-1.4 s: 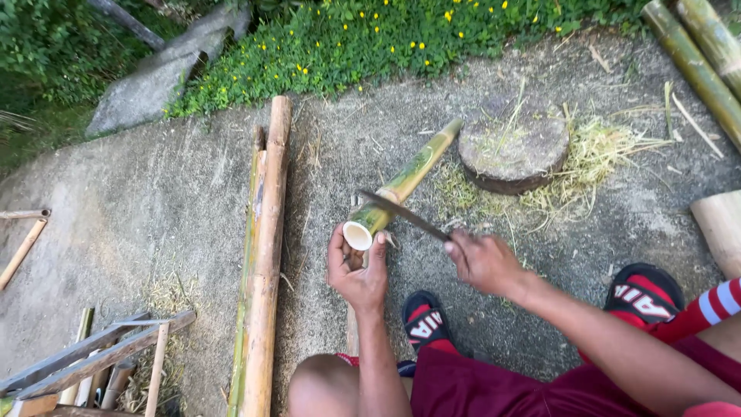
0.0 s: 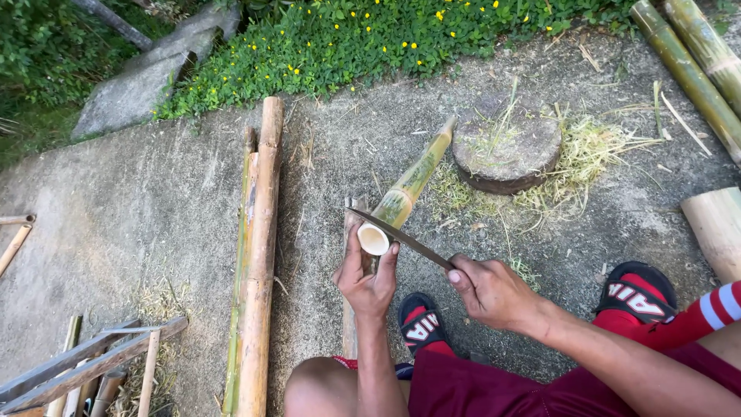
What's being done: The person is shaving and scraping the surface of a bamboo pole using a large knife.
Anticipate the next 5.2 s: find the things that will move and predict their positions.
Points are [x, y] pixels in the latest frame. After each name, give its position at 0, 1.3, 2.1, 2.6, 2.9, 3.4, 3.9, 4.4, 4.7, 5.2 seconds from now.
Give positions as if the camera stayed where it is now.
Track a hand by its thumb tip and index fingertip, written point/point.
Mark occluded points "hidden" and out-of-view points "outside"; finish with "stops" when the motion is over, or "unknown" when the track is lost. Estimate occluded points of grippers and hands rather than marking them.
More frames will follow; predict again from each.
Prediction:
large knife: [403, 239] [419, 221] [416, 213] [404, 228] [418, 212] [415, 223] [419, 206] [402, 232] [405, 229] [426, 198]
right hand: [449, 271]/[452, 275] [457, 252]/[462, 263] [456, 248]/[457, 250] [451, 262]/[455, 276] [457, 249]/[462, 251] [454, 255]/[460, 268] [458, 256]/[458, 261] [447, 250]/[449, 243] [449, 253]/[452, 248] [461, 235]/[469, 245]

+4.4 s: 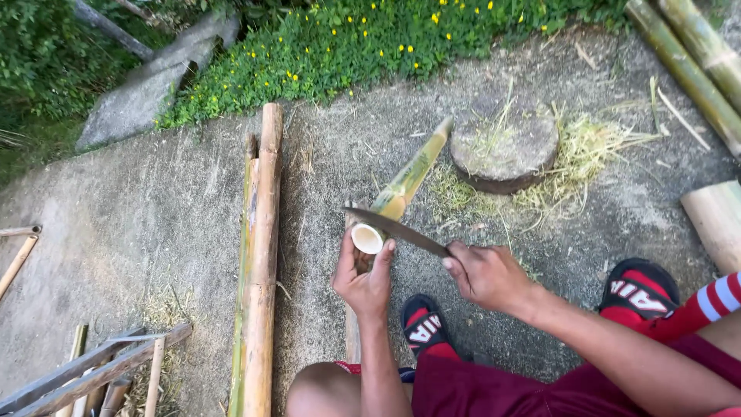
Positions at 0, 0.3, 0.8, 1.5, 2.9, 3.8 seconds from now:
large knife: [401, 231] [404, 228] [425, 197] [419, 211] [413, 207] [399, 229]
right hand: [446, 248]/[448, 241] [448, 251]/[451, 246] [460, 233]/[469, 243] [452, 240]/[452, 243] [455, 235]/[459, 241] [457, 279]/[441, 240]

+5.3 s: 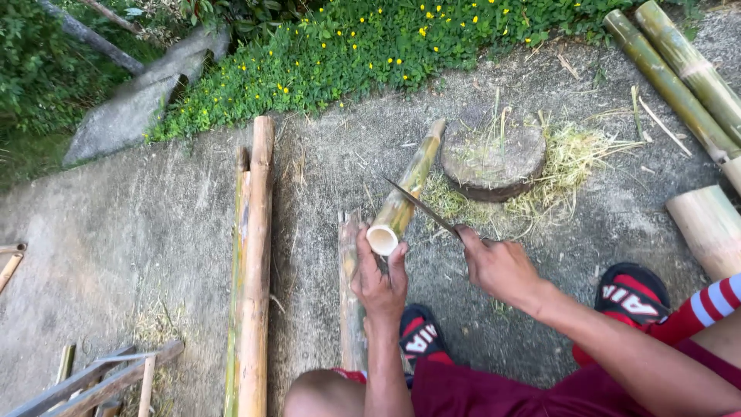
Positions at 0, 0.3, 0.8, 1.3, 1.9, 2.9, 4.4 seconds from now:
large knife: [425, 208] [407, 230] [417, 209] [408, 221] [400, 232] [409, 222] [453, 189]
left hand: [401, 242]/[364, 225] [399, 239]/[365, 223] [395, 241]/[362, 223] [391, 238]/[357, 225] [390, 238]/[356, 224] stops
right hand: [472, 245]/[458, 221] [463, 262]/[447, 239] [469, 251]/[455, 233] [461, 256]/[448, 233] [457, 260]/[442, 239] [459, 261]/[445, 243] [484, 226]/[479, 208]

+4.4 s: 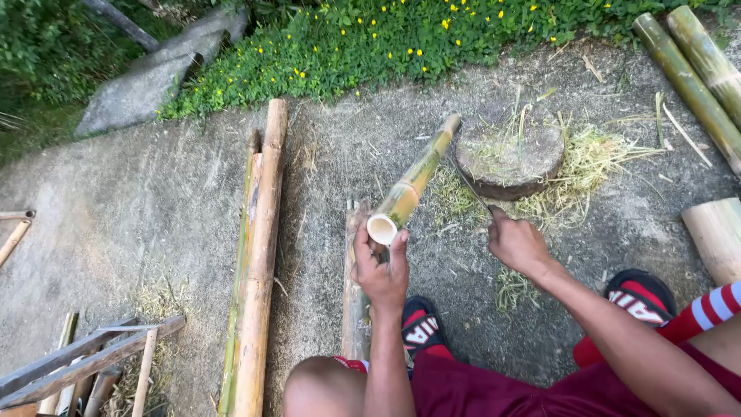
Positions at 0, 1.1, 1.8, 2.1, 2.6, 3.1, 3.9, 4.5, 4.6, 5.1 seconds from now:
large knife: [469, 185] [449, 199] [419, 219] [417, 220] [452, 186] [412, 211] [438, 185] [415, 213] [403, 220] [424, 213]
left hand: [402, 232]/[366, 217] [410, 232]/[379, 210] [401, 230]/[370, 209] [402, 230]/[368, 208] [398, 234]/[365, 212] [389, 228]/[359, 212] [386, 228]/[355, 211] [395, 229]/[362, 209] [394, 229]/[361, 209] [403, 228]/[370, 206]
right hand: [498, 225]/[493, 207] [493, 242]/[485, 218] [475, 252]/[466, 233] [473, 247]/[465, 230] [491, 222]/[485, 215] [462, 247]/[452, 227] [479, 219]/[468, 214] [457, 251]/[447, 222] [456, 260]/[446, 230] [473, 253]/[462, 236]

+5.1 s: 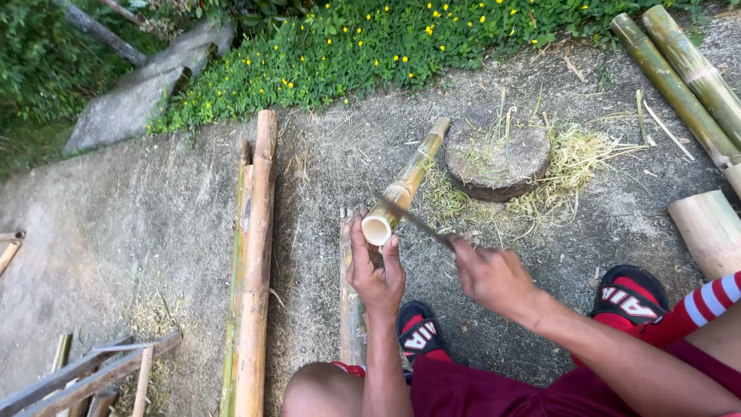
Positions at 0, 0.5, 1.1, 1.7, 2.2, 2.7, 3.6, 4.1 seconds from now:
large knife: [415, 220] [426, 204] [403, 233] [430, 208] [434, 205] [409, 218] [399, 226] [430, 206]
left hand: [393, 236]/[360, 216] [387, 236]/[354, 218] [395, 235]/[361, 214] [397, 239]/[362, 223] [398, 236]/[363, 218] [396, 237]/[362, 219] [383, 235]/[345, 219] [393, 237]/[360, 218]
right hand: [464, 257]/[453, 241] [470, 244]/[459, 230] [453, 273]/[442, 245] [476, 247]/[468, 233] [476, 239]/[470, 225] [464, 244]/[457, 235] [451, 268]/[440, 239] [472, 242]/[462, 230]

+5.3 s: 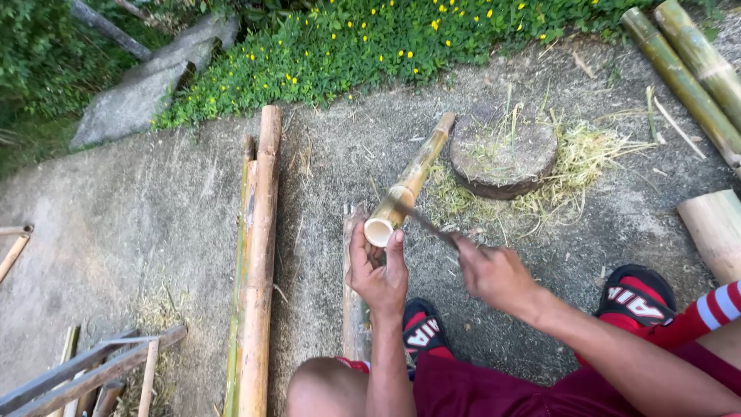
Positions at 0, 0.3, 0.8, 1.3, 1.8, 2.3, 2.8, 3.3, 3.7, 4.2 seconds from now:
large knife: [419, 219] [416, 209] [432, 205] [450, 183] [465, 188] [418, 230] [417, 234] [447, 214] [428, 211] [416, 228]
left hand: [395, 234]/[363, 218] [388, 233]/[356, 216] [398, 234]/[364, 218] [392, 234]/[358, 217] [389, 234]/[356, 216] [408, 238]/[367, 213] [407, 237]/[380, 216] [405, 240]/[371, 214] [403, 243]/[368, 222] [400, 242]/[367, 219]
right hand: [471, 253]/[457, 240] [466, 253]/[451, 235] [471, 236]/[458, 225] [491, 229]/[479, 210] [483, 221]/[482, 208] [461, 270]/[454, 264] [461, 264]/[459, 253] [481, 246]/[475, 245] [466, 243]/[469, 249] [465, 252]/[459, 249]

